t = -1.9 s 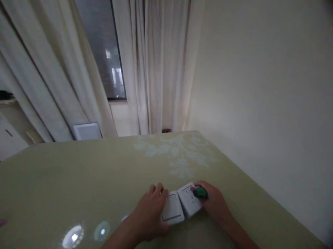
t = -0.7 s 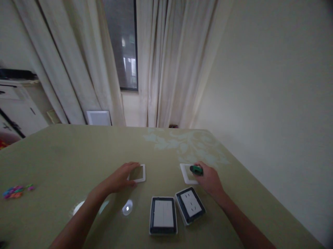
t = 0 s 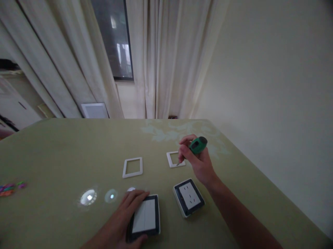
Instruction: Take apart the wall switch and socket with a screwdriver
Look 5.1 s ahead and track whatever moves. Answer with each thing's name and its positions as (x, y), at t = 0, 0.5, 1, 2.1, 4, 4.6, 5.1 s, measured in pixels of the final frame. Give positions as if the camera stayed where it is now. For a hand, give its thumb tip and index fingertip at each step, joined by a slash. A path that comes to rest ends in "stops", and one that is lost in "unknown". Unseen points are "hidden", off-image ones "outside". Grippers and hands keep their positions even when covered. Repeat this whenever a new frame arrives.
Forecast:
green-handled screwdriver: (194, 149) (173, 186) (175, 187) (173, 212) (182, 238) (175, 225) (179, 228)
wall switch body with dark face: (145, 217) (148, 219) (148, 219) (144, 223) (141, 227) (144, 232) (143, 226)
white switch rocker: (150, 214) (151, 218) (151, 219) (144, 223) (109, 177) stops
white switch rocker: (139, 216) (143, 224) (144, 226) hidden (134, 229) hidden hidden
left hand: (140, 236)/(149, 192) (152, 231)/(156, 199) (152, 229)/(156, 199) (144, 228)/(155, 201) (138, 208)/(147, 191) (148, 225)/(158, 207) (147, 223)/(155, 209)
right hand: (180, 144)/(179, 145) (166, 178)/(170, 189) (170, 177)/(174, 191) (172, 217)/(176, 209) outside/(180, 237) (174, 232)/(176, 233) unknown

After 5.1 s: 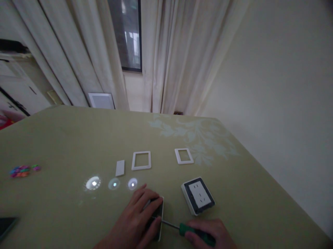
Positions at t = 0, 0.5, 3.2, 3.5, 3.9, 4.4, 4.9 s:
green-handled screwdriver: (188, 224) (191, 227) (192, 199) (190, 187) (181, 186) (173, 182) (172, 181)
wall switch body with dark face: (153, 219) (154, 217) (147, 214) (147, 214) (147, 214) (151, 212) (151, 212)
left hand: (156, 216)/(165, 203) (149, 203)/(161, 194) (124, 174)/(124, 161) (123, 172)/(125, 165) (129, 185)/(132, 170) (154, 229)/(159, 191) (154, 230)/(159, 192)

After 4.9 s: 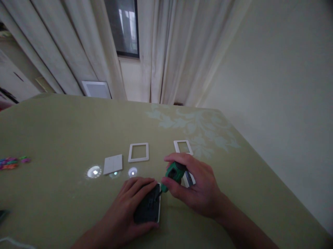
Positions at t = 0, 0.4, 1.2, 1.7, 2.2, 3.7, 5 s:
green-handled screwdriver: (171, 177) (169, 192) (167, 207) (171, 194) (166, 211) (174, 197) (178, 187)
right hand: (164, 181)/(165, 162) (162, 196)/(166, 185) (161, 213)/(158, 203) (164, 196)/(172, 195) (160, 212)/(159, 203) (178, 197)/(165, 182) (176, 189)/(169, 174)

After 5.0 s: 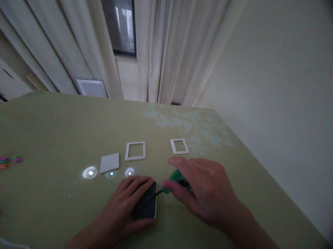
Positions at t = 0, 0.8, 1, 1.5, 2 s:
green-handled screwdriver: (173, 182) (169, 185) (171, 180) (170, 181) (159, 185)
left hand: (150, 215)/(154, 182) (150, 216)/(155, 182) (149, 214)/(154, 181) (134, 220)/(146, 177) (143, 223)/(150, 182)
right hand: (171, 184)/(165, 170) (171, 182)/(165, 169) (171, 178)/(168, 168) (171, 178)/(171, 174) (158, 183)/(158, 179)

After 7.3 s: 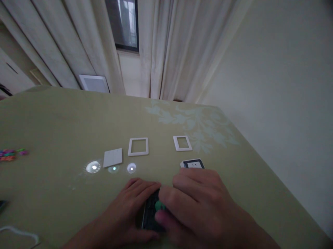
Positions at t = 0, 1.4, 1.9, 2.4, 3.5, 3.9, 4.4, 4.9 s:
green-handled screwdriver: (160, 205) (153, 203) (151, 201) (153, 200) (199, 185) (190, 171) (183, 172) (183, 176)
wall switch body with dark face: hidden (155, 210) (156, 210) hidden (152, 205) (149, 195) (148, 192) (147, 191)
right hand: (156, 222)/(159, 212) (162, 221)/(138, 190) (164, 214)/(139, 196) (160, 215)/(140, 186) (196, 178)/(199, 144) (188, 173)/(191, 142) (182, 176)/(185, 143) (181, 182)/(186, 146)

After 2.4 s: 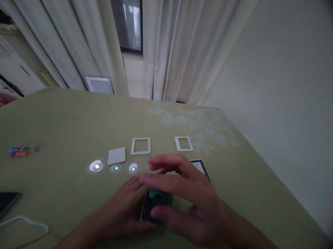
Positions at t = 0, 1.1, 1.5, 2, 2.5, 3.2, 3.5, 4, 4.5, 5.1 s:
green-handled screwdriver: (155, 192) (198, 181) (190, 168) (183, 169) (183, 172) (180, 182) (177, 176) (179, 173) (175, 175) (179, 173)
wall switch body with dark face: hidden (153, 203) (150, 193) (150, 189) stops
right hand: (161, 207)/(143, 179) (195, 175)/(198, 143) (188, 170)/(191, 141) (182, 173)/(186, 142) (181, 179)/(186, 144) (177, 185)/(172, 167) (172, 187)/(168, 158) (170, 182)/(172, 150) (172, 186)/(169, 159) (185, 177)/(185, 146)

